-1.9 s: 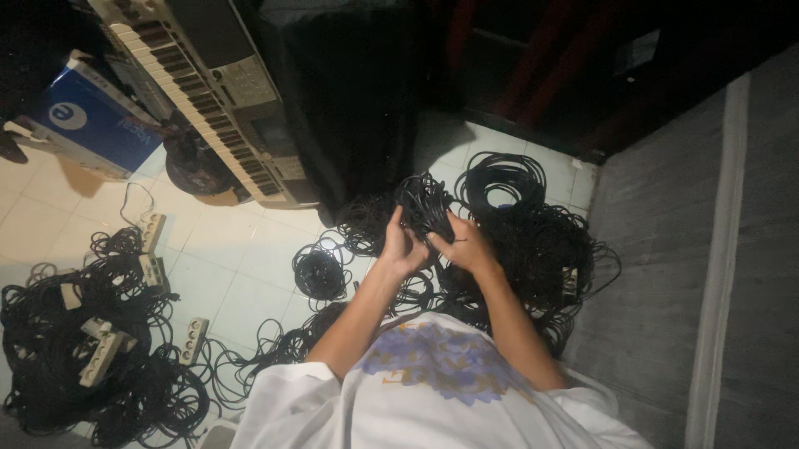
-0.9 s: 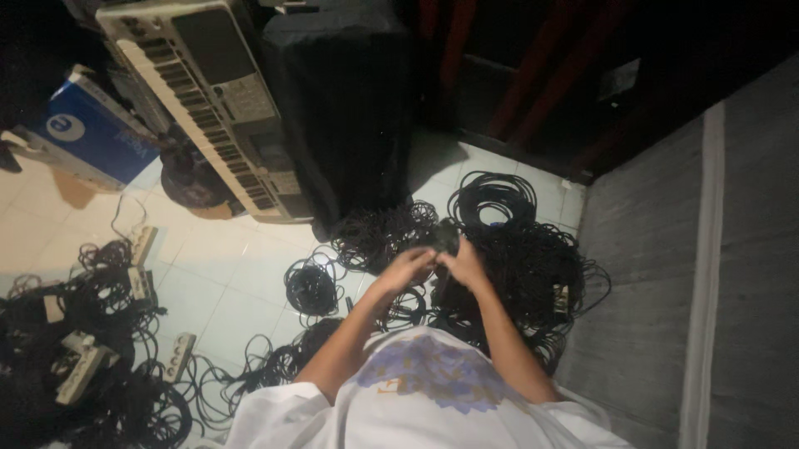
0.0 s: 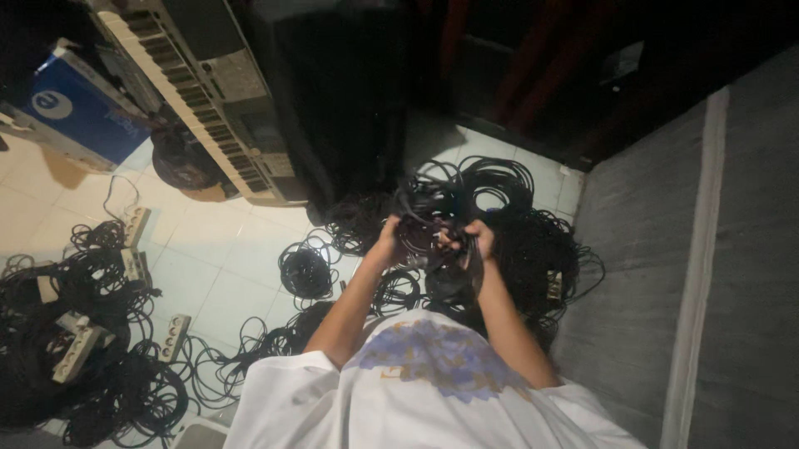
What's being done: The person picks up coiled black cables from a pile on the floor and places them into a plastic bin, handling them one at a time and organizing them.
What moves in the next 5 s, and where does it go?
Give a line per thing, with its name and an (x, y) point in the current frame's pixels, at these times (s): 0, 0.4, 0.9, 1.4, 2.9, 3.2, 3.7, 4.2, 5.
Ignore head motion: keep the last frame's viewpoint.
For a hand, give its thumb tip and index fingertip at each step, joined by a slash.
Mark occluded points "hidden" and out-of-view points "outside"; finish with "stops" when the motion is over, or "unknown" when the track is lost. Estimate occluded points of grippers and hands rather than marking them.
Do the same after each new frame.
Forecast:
thick coiled black cable bundle: (433, 228) (422, 221) (429, 224) (459, 214) (457, 251) (487, 303) (521, 427) outside outside
left hand: (399, 212)/(431, 221) (422, 226)/(427, 214) (422, 225)/(427, 230) (435, 224)/(446, 212) (442, 255)/(448, 253) (479, 300)/(487, 299) (513, 417)/(521, 416) (505, 448)/(512, 439) outside
right hand: (471, 227)/(443, 228) (441, 224)/(445, 207) (435, 228)/(448, 206) (471, 221)/(481, 206) (475, 263)/(478, 261) (512, 320)/(514, 318) outside outside outside

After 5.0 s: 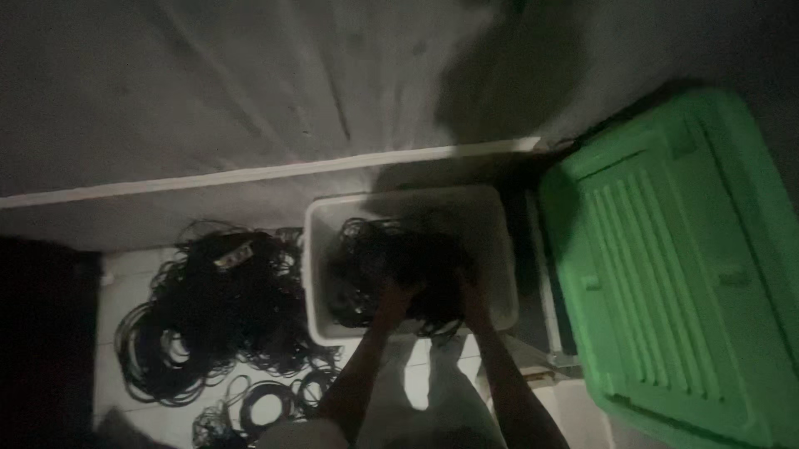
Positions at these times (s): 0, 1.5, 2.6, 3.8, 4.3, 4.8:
thick coiled black cable bundle: (432, 274) (443, 238) (429, 235) (428, 247) (438, 259) (453, 303)
left hand: (423, 285)/(410, 263) (439, 253)/(426, 240) (425, 253)/(414, 245) (418, 265)/(413, 260) (431, 277)/(425, 272) (446, 327)/(446, 322)
right hand: (454, 272)/(456, 264) (443, 258)/(447, 255) (424, 260)/(430, 252) (422, 274)/(431, 262) (434, 278)/(443, 264) (449, 325)/(455, 308)

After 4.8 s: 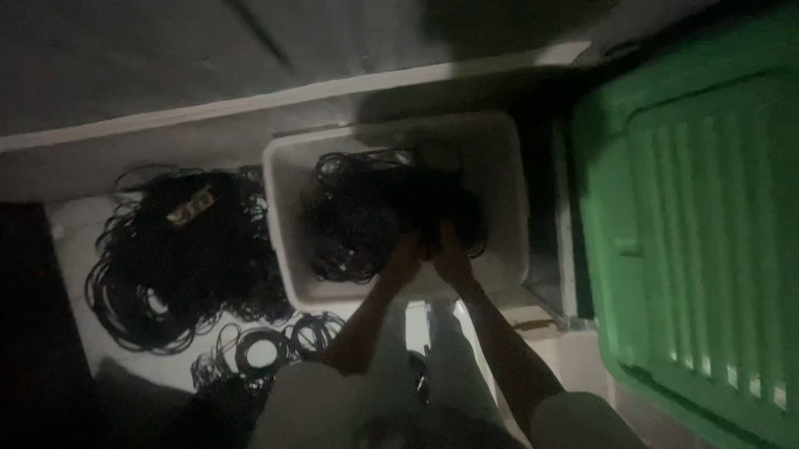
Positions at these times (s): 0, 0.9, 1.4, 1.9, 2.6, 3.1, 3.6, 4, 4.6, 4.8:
thick coiled black cable bundle: (437, 210) (367, 378) (367, 378) (367, 378) hidden hidden hidden hidden hidden hidden
left hand: (428, 243)/(428, 237) (239, 312)/(188, 257) (248, 307)/(186, 275) (188, 437)/(127, 432) outside outside outside outside outside outside
right hand: (432, 241)/(441, 218) (333, 243)/(335, 185) (308, 247)/(286, 192) (198, 365)/(162, 326) outside outside outside outside outside outside

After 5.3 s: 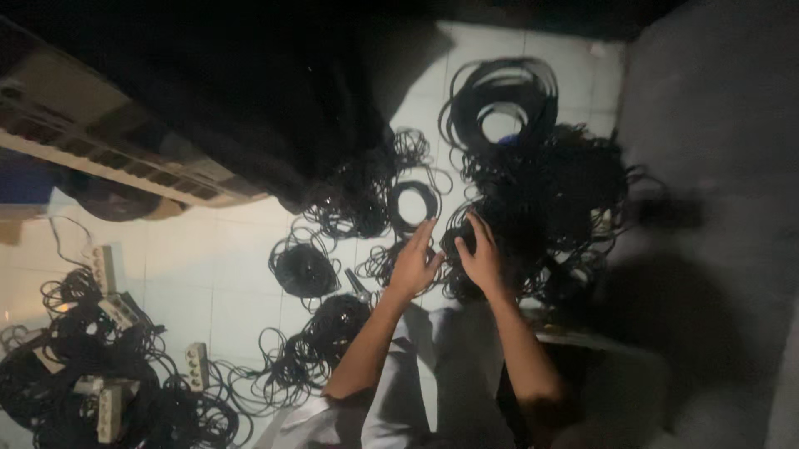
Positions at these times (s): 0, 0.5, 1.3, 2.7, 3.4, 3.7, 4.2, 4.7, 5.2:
small coiled black cable: (392, 266) (392, 266) (414, 256) (432, 256) (473, 229) (499, 234) (515, 239) (512, 226) (522, 216)
left hand: (441, 254)/(431, 218) (438, 256)/(431, 225) (439, 242)/(432, 224) (443, 247)/(443, 254) (483, 247)/(477, 254) (521, 276)/(510, 254) (527, 297)/(524, 274) (507, 286)/(488, 238) (514, 271)/(515, 262)
right hand: (458, 239)/(470, 215) (451, 248)/(457, 226) (450, 237)/(453, 220) (448, 253)/(452, 238) (493, 258)/(489, 253) (528, 255)/(515, 254) (537, 263)/(528, 263) (545, 271)/(545, 279) (544, 272)/(548, 279)

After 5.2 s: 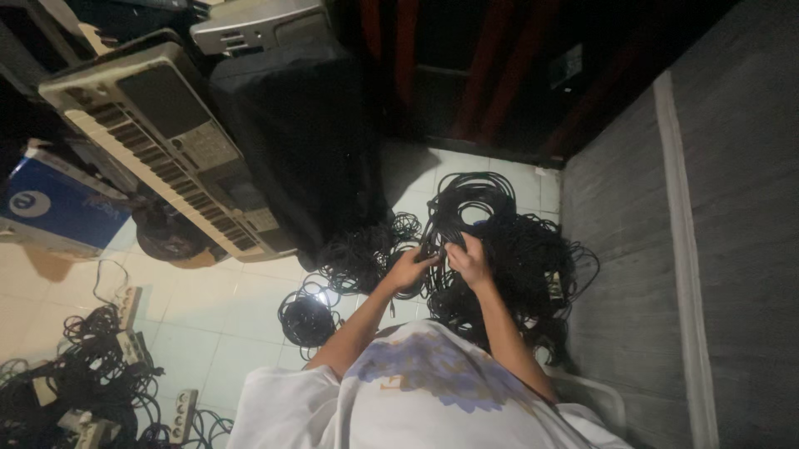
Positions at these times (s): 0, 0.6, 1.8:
small coiled black cable: (446, 231) (441, 233) (429, 237)
left hand: (434, 259)/(437, 256) (439, 233)/(439, 241) (420, 248)/(386, 218)
right hand: (449, 244)/(452, 250) (452, 236)/(453, 231) (449, 253)/(447, 244)

